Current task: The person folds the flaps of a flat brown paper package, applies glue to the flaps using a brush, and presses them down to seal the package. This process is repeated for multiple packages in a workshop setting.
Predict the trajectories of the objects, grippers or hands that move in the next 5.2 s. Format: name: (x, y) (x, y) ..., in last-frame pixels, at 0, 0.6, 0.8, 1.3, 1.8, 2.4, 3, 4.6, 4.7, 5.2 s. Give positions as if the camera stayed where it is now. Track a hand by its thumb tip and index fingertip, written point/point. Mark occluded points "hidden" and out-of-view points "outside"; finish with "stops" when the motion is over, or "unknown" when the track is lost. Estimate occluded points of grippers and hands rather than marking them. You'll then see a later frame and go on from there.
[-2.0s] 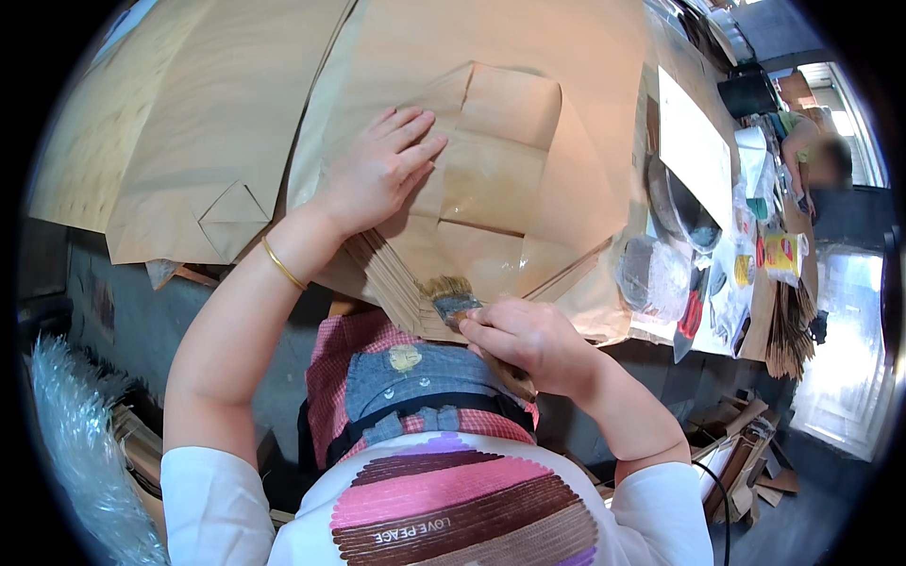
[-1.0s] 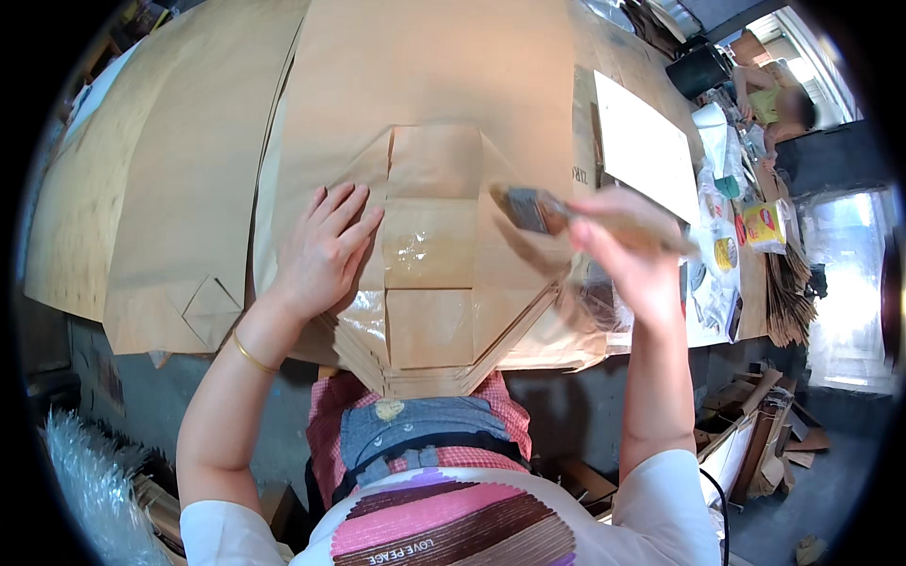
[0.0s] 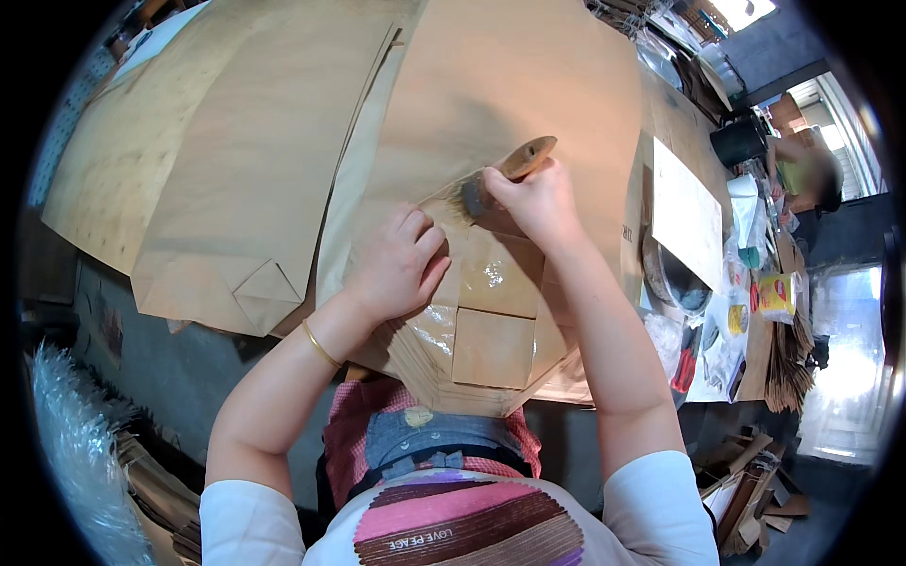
wooden-handled glue brush: (503, 177) (581, 204) (664, 322) (671, 329) stops
brown paper bag: (503, 163) (508, 153) (503, 162) (503, 161) (499, 197) (500, 221) (497, 203) (240, 153) (258, 173) (277, 142)
brown paper bag: hidden hidden hidden hidden hidden hidden (495, 148) (495, 148) (495, 148) (515, 159)
left hand: (442, 259)/(438, 238) (434, 257)/(430, 237) (414, 255)/(415, 235) (419, 200)/(432, 170) (384, 253)/(410, 231) (419, 330)/(431, 316) (434, 270)/(413, 272) (183, 268)/(190, 236) (201, 292)/(210, 262) (359, 275)/(383, 242)
right hand: (489, 171)/(505, 184) (565, 211)/(563, 201) (661, 317)/(674, 296) (575, 251)/(581, 227) (579, 304)/(565, 277) (541, 366)/(540, 338) (539, 294)/(556, 301) (516, 265)/(514, 240) (521, 265)/(520, 241) (576, 266)/(591, 236)

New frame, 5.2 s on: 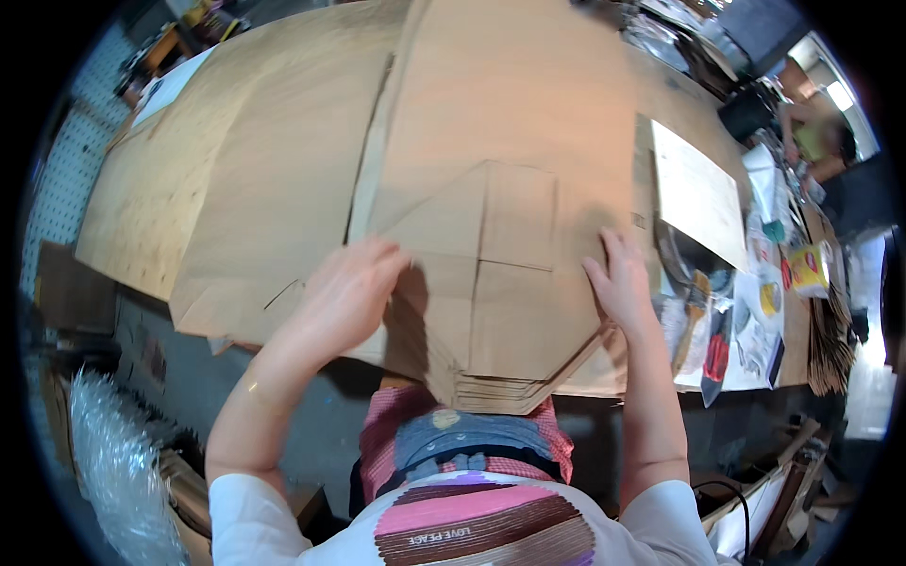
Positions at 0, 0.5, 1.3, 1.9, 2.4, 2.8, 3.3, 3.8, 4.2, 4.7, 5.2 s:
brown paper bag: (510, 163) (516, 181) (519, 192) (524, 188) (523, 187) (520, 183) (510, 166) (519, 179) (517, 168) (521, 165) (541, 167)
left hand: (376, 285)/(395, 254) (439, 241)/(434, 229) (451, 322)/(427, 240) (480, 239)/(469, 213) (474, 239)/(463, 212) (443, 228)/(458, 229) (492, 217)/(487, 191) (486, 327)/(485, 322) (408, 306)/(423, 255) (429, 304)/(444, 274) (439, 336)/(461, 270)
right hand: (588, 261)/(599, 229) (576, 262)/(586, 245) (541, 325)/(577, 263) (488, 274)/(485, 237) (487, 273)/(480, 231) (475, 247)/(480, 244) (527, 227)/(534, 221) (560, 336)/(553, 303) (612, 318)/(606, 302) (571, 297)/(580, 294) (689, 341)/(689, 319)

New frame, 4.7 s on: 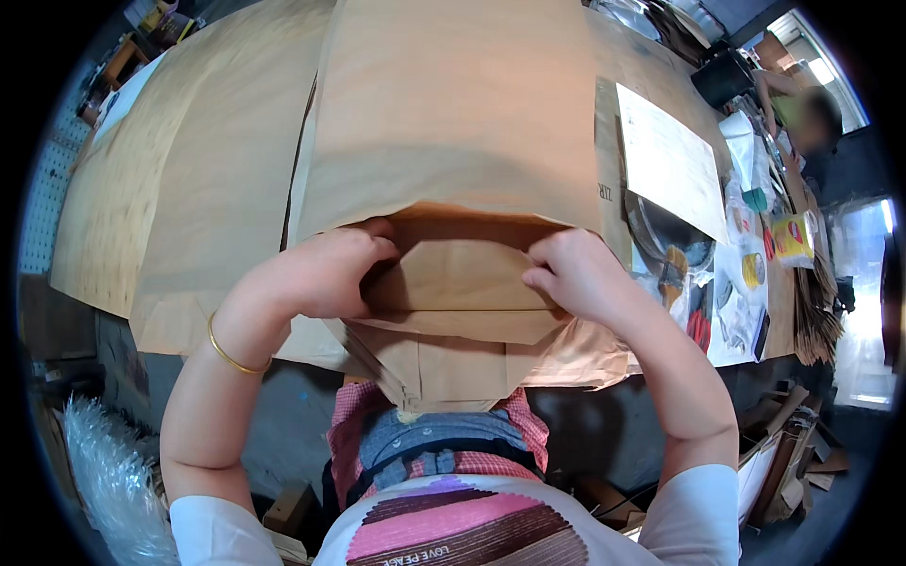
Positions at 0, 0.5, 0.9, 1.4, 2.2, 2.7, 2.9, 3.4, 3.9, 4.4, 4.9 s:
wooden-handled glue brush: (672, 280) (680, 300) (712, 249) (729, 250) (452, 261) (575, 293) (534, 284) (570, 228) (436, 283) (590, 249) (528, 196)
brown paper bag: (456, 141) (479, 142) (474, 133) (474, 140) (448, 156) (454, 160) (453, 160) (445, 159) (449, 162) (458, 154) (451, 165)
left hand: (372, 302)/(386, 268) (386, 336)/(403, 262) (369, 339)/(383, 279) (358, 353)/(373, 251) (414, 338)/(415, 206) (403, 331)/(401, 239) (387, 339)/(372, 291) (390, 289)/(386, 277) (403, 248)/(388, 241) (399, 252)/(401, 253) (353, 234)/(323, 188)
right hand: (529, 283)/(540, 279) (666, 323)/(666, 300) (686, 241)/(684, 243) (704, 262)/(698, 251) (431, 261)/(426, 270) (579, 299)/(582, 297) (561, 322)/(555, 292) (603, 251)/(595, 237) (446, 286)/(448, 286) (622, 269)/(607, 251) (564, 214)/(537, 192)

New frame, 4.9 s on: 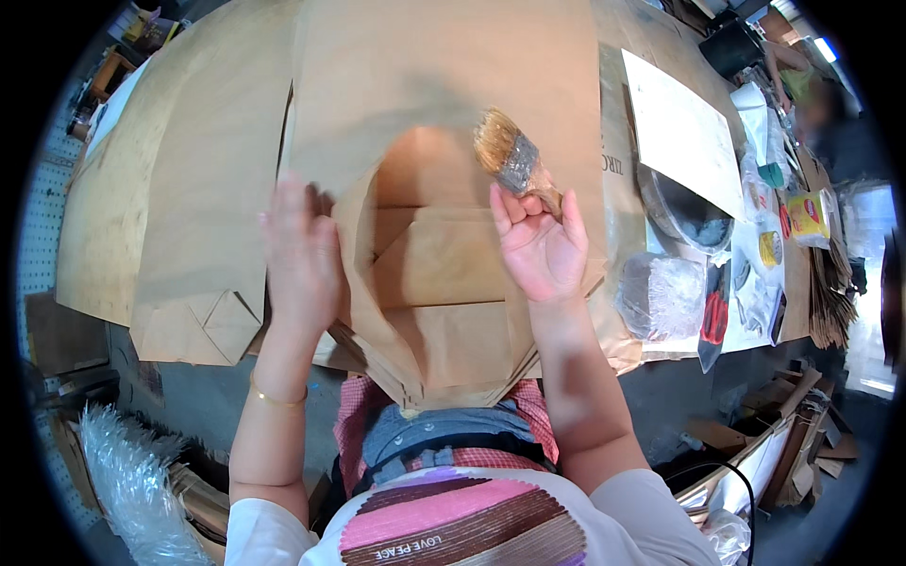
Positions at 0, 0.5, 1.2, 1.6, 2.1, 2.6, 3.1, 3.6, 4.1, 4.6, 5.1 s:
wooden-handled glue brush: (529, 173) (504, 183) (521, 389) (459, 397) (465, 400) (532, 396) (609, 227) (535, 142) (473, 135) (689, 271) (690, 269)
brown paper bag: (442, 141) (443, 146) (452, 161) (440, 157) (449, 171) (456, 181) (451, 146) (450, 123) (447, 107) (463, 135) (456, 132)
left hand: (336, 225)/(302, 178) (402, 318)/(398, 250) (404, 275)/(398, 206) (392, 250)/(402, 213) (398, 246)/(411, 217) (397, 245)/(408, 218) (391, 255)/(404, 222) (395, 258)/(391, 228) (400, 255)/(391, 232) (375, 252)/(373, 233) (348, 237)/(354, 225)
right hand: (573, 191)/(542, 167) (555, 198)/(519, 182) (529, 409)/(516, 387) (473, 409)/(450, 389) (485, 423)/(463, 403) (528, 413)/(523, 393) (592, 239)/(591, 222) (508, 146)/(511, 138) (460, 150)/(459, 136) (684, 299)/(683, 275) (566, 240)/(559, 225)

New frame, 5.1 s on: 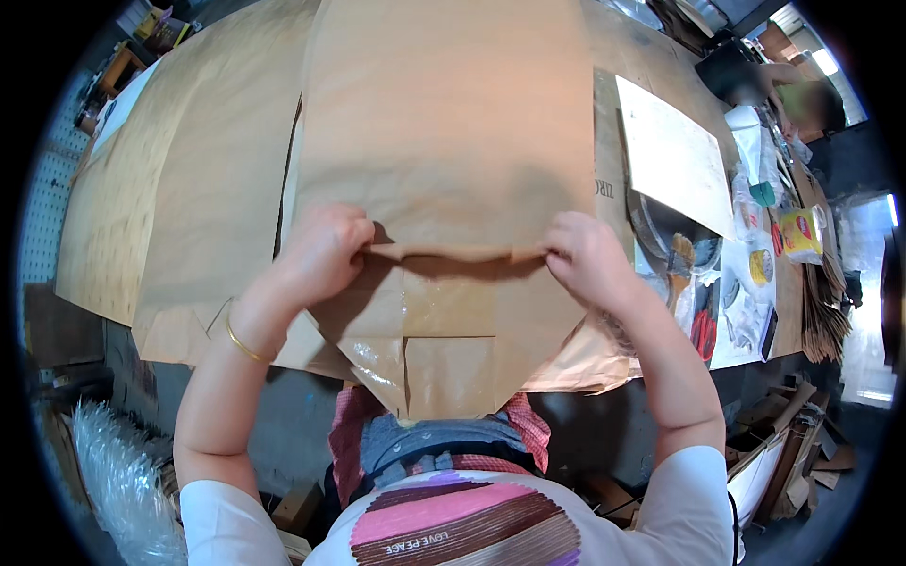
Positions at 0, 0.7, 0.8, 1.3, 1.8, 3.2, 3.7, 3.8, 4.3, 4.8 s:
brown paper bag: (450, 156) (446, 195) (447, 198) (448, 187) (447, 186) (443, 155) (435, 133) (435, 139) (445, 158) (340, 112)
left hand: (347, 253)/(353, 241) (362, 354)/(386, 333) (368, 377)/(387, 342) (369, 379)/(387, 339) (363, 336)/(363, 328) (430, 337)/(397, 251) (386, 279)/(341, 207) (408, 327)/(380, 238) (413, 321)/(381, 237) (333, 284)/(333, 263)
right hand: (552, 259)/(546, 245) (544, 360)/(540, 340) (512, 377)/(519, 344) (521, 374)/(524, 344) (528, 361)/(538, 341) (453, 330)/(484, 259) (453, 327)/(483, 256) (451, 329)/(480, 258) (486, 321)/(531, 251) (511, 253)/(521, 210)

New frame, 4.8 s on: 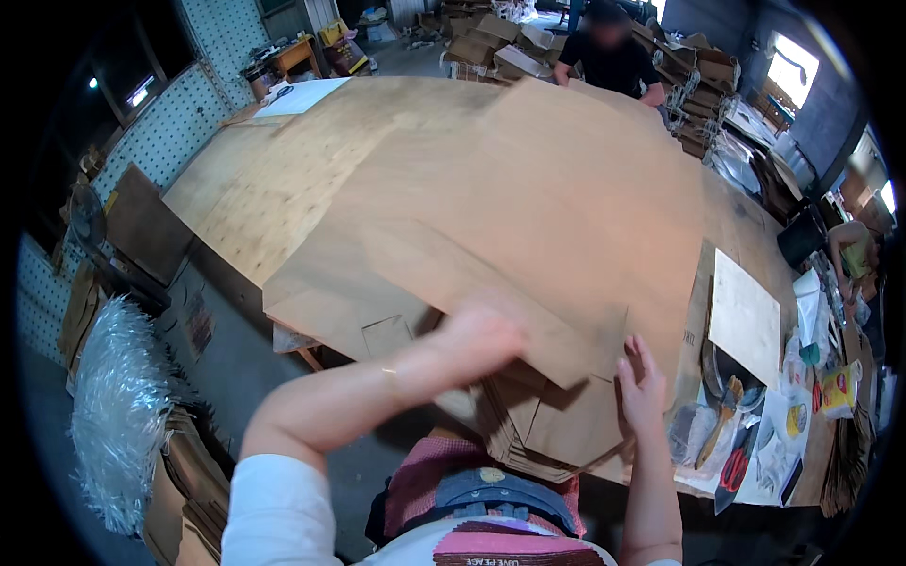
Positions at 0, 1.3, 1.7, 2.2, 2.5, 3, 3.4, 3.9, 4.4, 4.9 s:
brown paper bag: (545, 226) (424, 232) stops
brown paper bag: (573, 417) (596, 275) (592, 286) (586, 299) (594, 285) (598, 287) (594, 288) (596, 283) (595, 288) (589, 290)
left hand: (501, 342)/(505, 328) (525, 322)/(526, 300) (500, 324)/(500, 325) (535, 404)/(540, 335) (508, 363)/(536, 314) (554, 331)/(550, 306) (547, 331)/(547, 305) (540, 296)/(550, 298) (570, 291)/(578, 278) (503, 376)/(516, 356)
right hand: (619, 365)/(634, 337) (626, 366)/(641, 346) (643, 383)/(646, 377) (558, 413)/(597, 364) (610, 401)/(640, 360) (560, 351)/(564, 323) (551, 358)/(558, 323) (539, 343)/(549, 350) (590, 410)/(600, 387) (609, 414)/(608, 392)

